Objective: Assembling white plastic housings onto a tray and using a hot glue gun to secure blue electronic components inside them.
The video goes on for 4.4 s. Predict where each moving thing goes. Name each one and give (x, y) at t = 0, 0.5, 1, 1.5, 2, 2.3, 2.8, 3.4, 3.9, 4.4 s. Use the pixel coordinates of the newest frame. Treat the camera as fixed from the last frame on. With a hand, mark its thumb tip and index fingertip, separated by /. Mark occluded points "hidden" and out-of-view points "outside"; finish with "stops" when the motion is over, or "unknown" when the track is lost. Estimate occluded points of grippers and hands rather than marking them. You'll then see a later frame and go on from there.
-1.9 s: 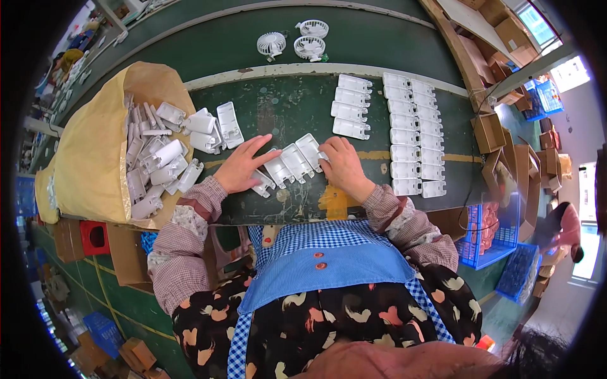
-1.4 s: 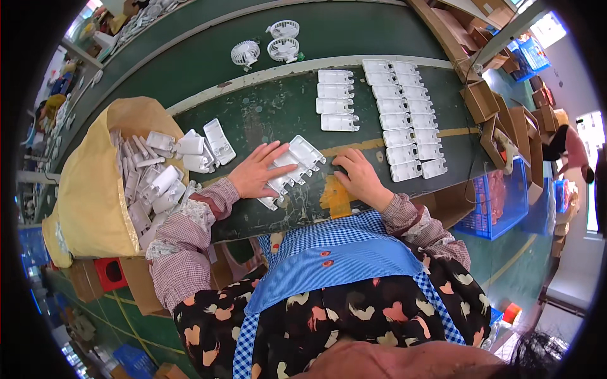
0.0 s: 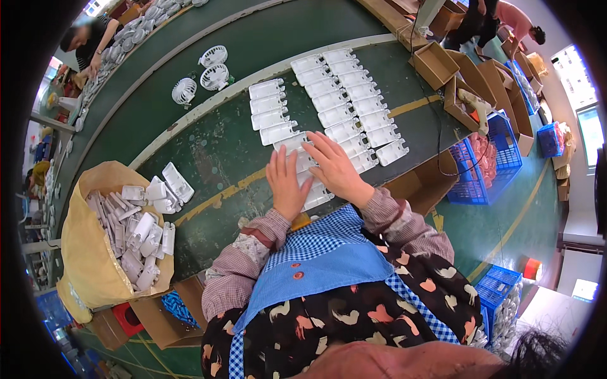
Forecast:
white plastic housing: (290, 145) (290, 150) (293, 148) (303, 127) stops
white plastic housing: (303, 163) (294, 168) (300, 164) (306, 153) (311, 143) stops
white plastic housing: (309, 180) (303, 185) (310, 179) (315, 168) (320, 158) stops
white plastic housing: (318, 197) (312, 201) hidden hidden hidden hidden hidden hidden hidden (319, 182)
white plastic housing: (267, 89) (267, 89) (266, 88) (268, 77) (272, 76) (278, 73) (279, 74) (273, 74) stops
white plastic housing: (268, 103) (268, 103) (273, 101) (283, 88) (284, 86) (289, 85) (287, 85) (280, 86) stops
white plastic housing: (270, 118) (270, 118) (279, 112) (294, 100) (290, 100) (296, 100) (293, 99) stops
white plastic housing: (279, 133) (279, 133) (288, 130) (299, 114) stops
white plastic housing: (177, 182) (177, 182) (177, 182) (177, 182) (177, 182) (177, 182) (177, 182) (177, 182) (177, 182) (215, 160)
white plastic housing: (156, 191) (156, 191) (156, 191) (156, 191) (156, 191) (156, 191) (156, 191) (155, 190) (155, 189) (193, 150)
left hand: (310, 179)/(295, 153) (290, 166)/(283, 142) (280, 117)/(272, 99) (293, 100)/(282, 85) (276, 85)/(263, 71) (290, 85)/(281, 71) (278, 95)/(266, 81) (296, 115)/(279, 98) (171, 180)/(147, 185) (210, 169)/(191, 157)
right hand: (314, 168)/(307, 146) (302, 177)/(296, 151) (296, 220)/(285, 194) unknown

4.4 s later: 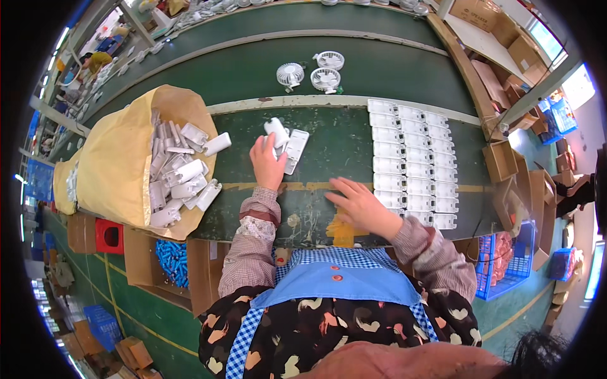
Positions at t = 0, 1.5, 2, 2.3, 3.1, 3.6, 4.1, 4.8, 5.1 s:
white plastic housing: (295, 151) (295, 151) (299, 152) (303, 147) (305, 143) (307, 144) (306, 150) stops
white plastic housing: hidden (273, 151) (273, 151) (286, 152) (303, 161) (306, 165) stops
white plastic housing: (277, 131) (261, 135) (266, 131) (272, 133) (283, 140) (263, 115) (261, 128) (259, 119) (249, 122)
white plastic housing: hidden (326, 195) (343, 199) stops
left hand: (282, 155)/(271, 135) (265, 148)/(259, 144) (267, 149)/(262, 146) (279, 153)/(274, 149) (273, 141)/(280, 129) (255, 116)/(254, 110) (257, 137)/(253, 131) (264, 126)/(255, 125) (246, 124)/(245, 125)
right hand: (342, 215)/(331, 193) (325, 186)/(325, 184) (306, 154)/(306, 147) (308, 156)/(308, 147) (317, 152)/(308, 149) (323, 154)/(311, 150) (324, 158)/(312, 154) (346, 177)/(338, 169) (343, 181)/(335, 172)

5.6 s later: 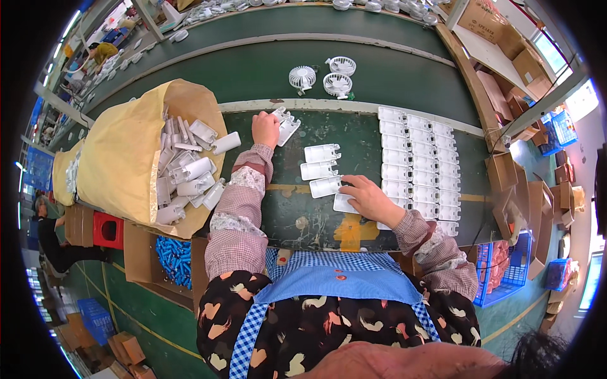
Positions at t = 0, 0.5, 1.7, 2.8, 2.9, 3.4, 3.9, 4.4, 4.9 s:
white plastic housing: (322, 153) (322, 153) (327, 158) (367, 144) stops
white plastic housing: (319, 170) (319, 170) (327, 175) (366, 159) stops
white plastic housing: (278, 117) (293, 115) (321, 126) (363, 114) (366, 113) stops
white plastic housing: (287, 130) (299, 129) (325, 141) (367, 129) stops
white plastic housing: (326, 187) (328, 185) (323, 198) (361, 171) stops
white plastic housing: (345, 203) (343, 201) (339, 212) (344, 188) (345, 187) (357, 188) hidden hidden hidden
white plastic housing: (214, 193) (214, 193) (214, 193) (214, 193) (214, 193) (214, 193) (214, 193) (214, 193) (248, 181)
left hand: (276, 124)/(275, 125) (296, 128)/(294, 118) (324, 165)/(317, 149) (369, 137)/(369, 123) (372, 136)/(371, 121) (317, 141)/(308, 116) (210, 191)/(187, 174) (227, 183)/(200, 171) (244, 166)/(228, 149)
right hand: (351, 200)/(343, 191) (340, 222)/(330, 202) (343, 224)/(339, 219) (346, 198)/(340, 180) (349, 197)/(343, 178) (360, 201)/(350, 180) (294, 196)/(273, 179) (208, 176)/(200, 155) (246, 147)/(256, 137)

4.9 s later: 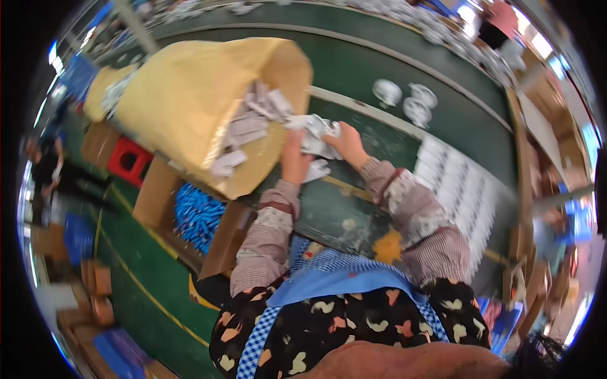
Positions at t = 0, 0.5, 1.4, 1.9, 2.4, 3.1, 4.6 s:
white plastic housing: (325, 142) (381, 189) (399, 229) (397, 228) (405, 231) (408, 231) (411, 233)
white plastic housing: (318, 130) (373, 168) (366, 216) (388, 244) (400, 246) stops
left hand: (310, 155)/(304, 132) (369, 176)/(364, 151) (361, 210)/(361, 207) (383, 238)/(395, 225) (394, 237)/(409, 210) (400, 224)/(411, 192) (417, 188)/(420, 168)
right hand: (322, 138)/(333, 133) (378, 177)/(377, 175) (411, 241)/(412, 229) (427, 247)/(427, 234) (451, 258)/(452, 248) (454, 261)/(457, 252) (466, 270)/(470, 262)

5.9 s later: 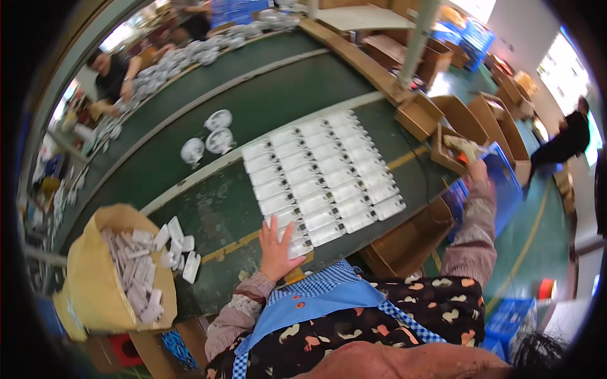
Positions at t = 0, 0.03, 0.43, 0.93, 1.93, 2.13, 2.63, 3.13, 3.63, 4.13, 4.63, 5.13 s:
hot glue gun: (463, 147) (461, 147) (471, 124) (498, 135) (483, 145) (482, 145) (472, 146) (471, 147) (465, 151) stops
white plastic housing: (175, 230) (175, 230) (175, 230) (175, 230) (175, 230) (175, 230) (175, 230) (175, 230) (185, 207) (203, 217) stops
white plastic housing: (188, 244) (188, 244) (188, 244) (188, 244) (188, 244) (188, 244) (188, 244) (188, 244) (199, 211) (216, 225) stops
white plastic housing: (175, 251) (175, 251) (175, 251) (176, 259) (200, 237) (200, 237) (201, 234) (220, 244) (219, 253) stops
white plastic housing: (192, 267) (192, 267) (192, 267) (194, 270) (233, 254) stops
white plastic housing: (161, 238) (161, 238) (161, 238) (161, 238) (163, 244) (171, 241) (175, 246) (175, 246) (175, 246) (172, 249) (165, 216) (189, 209)
white plastic housing: hidden hidden hidden hidden hidden (161, 244) (160, 247) (160, 247) (160, 247) (160, 247) (160, 247) (173, 238)
left hand: (303, 259)/(292, 224) (302, 260)/(290, 226) (279, 255)/(256, 231) (185, 260)/(164, 258) (169, 245)/(160, 246) (179, 247)/(156, 242) (208, 243)/(203, 243) (213, 239)/(207, 235) (191, 216)/(189, 214) (194, 233)/(188, 223) (171, 217)/(155, 205) (172, 235)/(167, 229)
right hand: (465, 159)/(469, 160) (462, 156)/(465, 156) (468, 146)/(474, 145) (489, 160)/(494, 165) (471, 166)/(475, 166) (469, 168)/(472, 167) (460, 170)/(462, 168) (458, 171)/(460, 169) (455, 175)/(460, 172) (450, 174)/(454, 171) stops

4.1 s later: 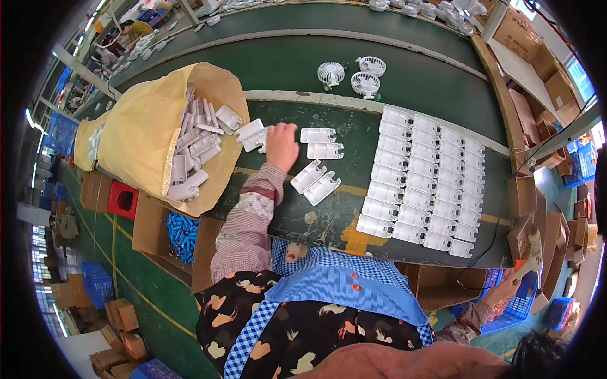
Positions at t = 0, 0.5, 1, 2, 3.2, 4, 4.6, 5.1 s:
hot glue gun: (533, 258) (531, 257) (532, 258) (527, 256) (527, 254) (527, 255) (524, 253) (522, 251)
white plastic housing: (267, 142) (288, 110) (316, 121) (316, 121) (316, 121) (316, 121) (316, 121) (352, 137)
white plastic housing: (249, 130) (249, 130) (269, 132) (263, 137) (268, 137) (289, 104) (317, 112) (348, 122)
white plastic housing: (254, 140) (254, 140) (254, 140) hidden (267, 126) (293, 94) (324, 97) (373, 108)
left hand: (294, 143)/(296, 131) (286, 114)/(278, 92) (269, 129)/(268, 121) (246, 123)/(247, 120) (262, 138)/(258, 130) (280, 102)/(279, 102) (313, 112)/(316, 103) (344, 121)/(349, 113)

